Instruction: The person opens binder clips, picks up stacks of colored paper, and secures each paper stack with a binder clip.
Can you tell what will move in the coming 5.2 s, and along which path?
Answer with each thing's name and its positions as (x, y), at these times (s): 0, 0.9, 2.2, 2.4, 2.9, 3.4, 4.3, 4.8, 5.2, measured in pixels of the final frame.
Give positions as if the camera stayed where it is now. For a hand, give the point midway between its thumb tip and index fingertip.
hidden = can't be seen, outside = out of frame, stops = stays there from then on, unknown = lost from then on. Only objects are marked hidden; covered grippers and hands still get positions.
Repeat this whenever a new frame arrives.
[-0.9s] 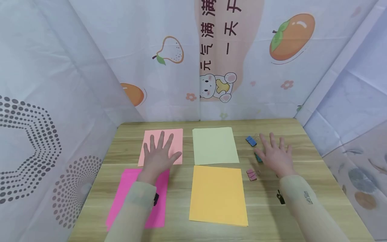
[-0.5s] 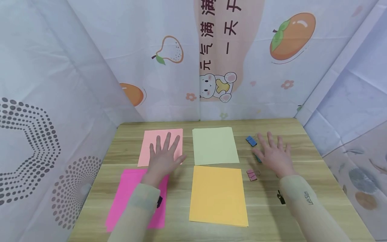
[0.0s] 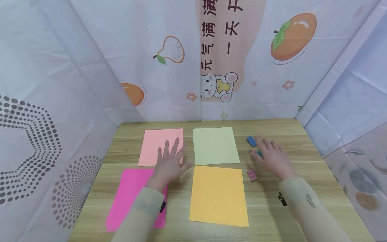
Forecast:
left hand: (187, 154) (199, 173) (200, 188) (199, 189) unknown
right hand: (253, 146) (252, 160) (257, 171) (257, 174) (259, 178) (259, 179) (256, 176) stops

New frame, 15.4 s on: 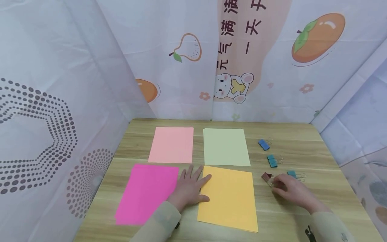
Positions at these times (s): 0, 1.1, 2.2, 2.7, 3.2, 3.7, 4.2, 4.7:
right hand: (273, 190) (275, 187) (277, 182) (274, 182) (274, 182) (273, 183) stops

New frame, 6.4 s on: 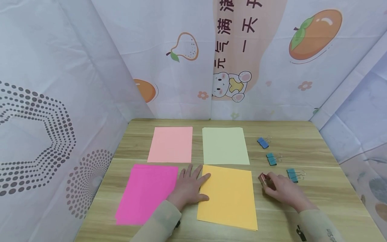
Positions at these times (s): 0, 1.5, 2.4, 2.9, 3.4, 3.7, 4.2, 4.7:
left hand: (208, 188) (207, 182) (210, 182) (210, 182) (210, 183) (211, 183) (211, 183) (207, 179)

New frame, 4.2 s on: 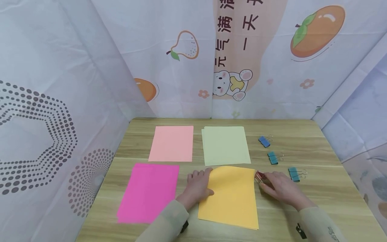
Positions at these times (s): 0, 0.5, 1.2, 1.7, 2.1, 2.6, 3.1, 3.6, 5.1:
pink binder clip: (259, 176) (260, 177) (260, 176) (260, 175) (259, 175) (258, 175) (257, 176) (255, 178) (251, 180)
left hand: (212, 182) (207, 178) (204, 181) (201, 181) (201, 179) (202, 178) (202, 177) stops

